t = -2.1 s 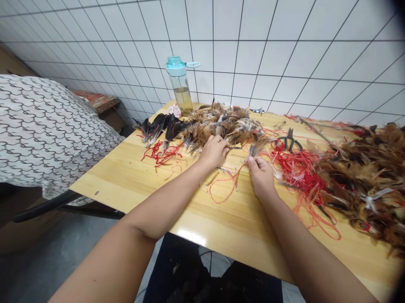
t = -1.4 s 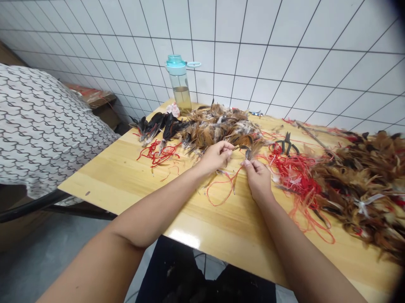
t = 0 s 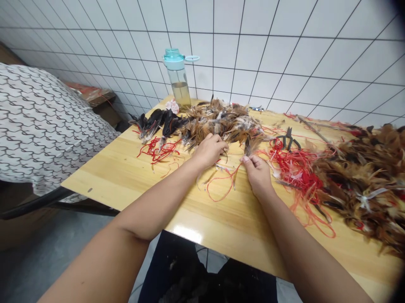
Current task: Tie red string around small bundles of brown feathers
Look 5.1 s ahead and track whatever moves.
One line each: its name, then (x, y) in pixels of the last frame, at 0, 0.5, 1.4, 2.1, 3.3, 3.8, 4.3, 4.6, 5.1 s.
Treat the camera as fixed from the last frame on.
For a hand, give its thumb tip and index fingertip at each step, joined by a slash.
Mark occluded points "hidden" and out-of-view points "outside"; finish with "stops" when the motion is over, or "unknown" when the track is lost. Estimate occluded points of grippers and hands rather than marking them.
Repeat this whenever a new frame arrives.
small bundle of brown feathers: (249, 146) (251, 147) (250, 146) (248, 147) (245, 149) (261, 145) (258, 144) stops
left hand: (221, 149)/(227, 150) (227, 143)/(228, 144) (221, 141)/(219, 145) (224, 151)/(224, 154) (238, 155)/(236, 152) (221, 143)/(225, 142) (227, 148)/(230, 150) (227, 145)/(231, 146) (235, 148)/(238, 152)
right hand: (243, 157)/(241, 162) (245, 156)/(243, 161) (244, 157)/(242, 163) (243, 158)/(241, 163) (237, 161)/(239, 167) (253, 150)/(248, 157) (251, 152)/(247, 158) stops

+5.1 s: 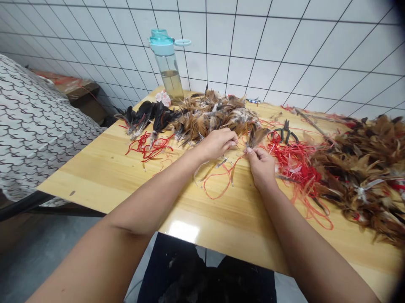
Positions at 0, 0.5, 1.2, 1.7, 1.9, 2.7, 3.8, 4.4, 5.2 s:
small bundle of brown feathers: (254, 139) (248, 141) (251, 139) (251, 140) (249, 139) (238, 144) (242, 143) (242, 142) (236, 145)
left hand: (233, 143)/(235, 146) (241, 146)/(238, 150) (203, 144)/(208, 145) (203, 135)/(205, 136) (205, 131)/(204, 129) (228, 146)/(226, 144) (202, 140)/(205, 140) (212, 132)/(211, 133) (225, 147)/(224, 141)
right hand: (247, 149)/(245, 154) (241, 152)/(242, 159) (245, 150)/(243, 154) (244, 152)/(242, 157) (243, 152)/(241, 157) (234, 157)/(237, 165) (238, 155)/(238, 161) (238, 154)/(237, 160) (232, 158)/(235, 165)

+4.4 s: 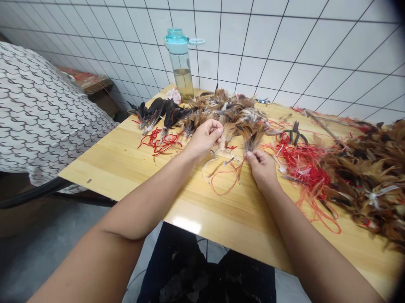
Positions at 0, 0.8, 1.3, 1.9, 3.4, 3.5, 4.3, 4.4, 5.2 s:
left hand: (223, 130)/(221, 130) (235, 145)/(234, 139) (237, 147)/(235, 145) (244, 156)/(238, 159) (224, 139)/(227, 139) (230, 141)/(231, 140) (244, 152)/(238, 152) (244, 153)/(239, 151) (211, 134)/(214, 135)
right hand: (247, 153)/(246, 159) (241, 157)/(243, 164) (244, 155)/(246, 161) (240, 160)/(237, 165) (247, 151)/(244, 157) (246, 152)/(244, 158) (242, 154)/(244, 161) (242, 155)/(244, 162) unknown

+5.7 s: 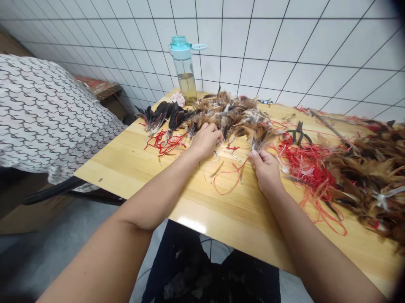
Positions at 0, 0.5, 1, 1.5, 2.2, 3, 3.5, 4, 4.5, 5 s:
small bundle of brown feathers: (259, 141) (257, 140) (256, 141) (256, 141) (254, 141) (249, 144) (249, 145) (254, 142) (252, 142) (247, 145)
left hand: (218, 138)/(220, 141) (210, 141)/(221, 139) (218, 138)/(221, 140) (211, 136)/(218, 137) (221, 130)/(220, 131) (240, 151)/(240, 144) (239, 149)/(242, 141) (220, 146)/(226, 146) (225, 146)/(227, 147) (236, 150)/(235, 153)
right hand: (251, 150)/(248, 156) (250, 150)/(248, 157) (248, 152)/(247, 158) (248, 151)/(247, 158) (247, 152)/(246, 158) (242, 157)/(246, 164) (239, 157)/(243, 164) (245, 152)/(246, 159) (245, 153)/(245, 160) (242, 156)/(246, 165)

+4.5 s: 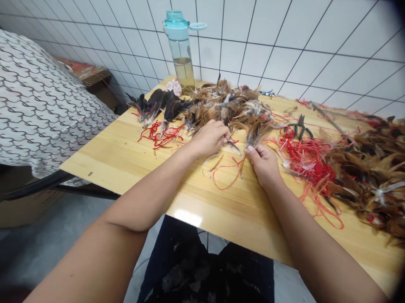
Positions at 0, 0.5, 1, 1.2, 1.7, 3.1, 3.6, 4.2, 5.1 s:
left hand: (225, 139)/(228, 141) (237, 144)/(236, 147) (240, 146)/(238, 149) (241, 146)/(239, 149) (225, 138)/(230, 139) (245, 148)/(241, 146) (243, 143)/(241, 141) (221, 131)/(229, 129) (216, 126)/(218, 122)

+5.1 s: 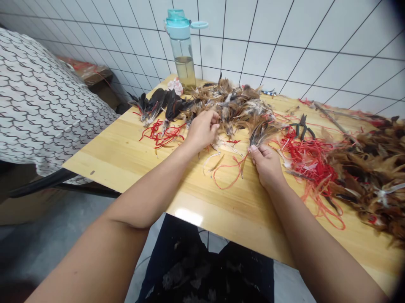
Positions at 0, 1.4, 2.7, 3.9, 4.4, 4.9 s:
left hand: (217, 126)/(219, 121) (229, 132)/(227, 134) (231, 136)/(234, 134) (229, 135)/(235, 140) (237, 145)/(243, 147) (233, 135)/(237, 133)
right hand: (249, 145)/(248, 151) (247, 147)/(247, 153) (244, 149)/(248, 157) (248, 145)/(247, 151) (242, 150)/(245, 156) (247, 146)/(248, 152)

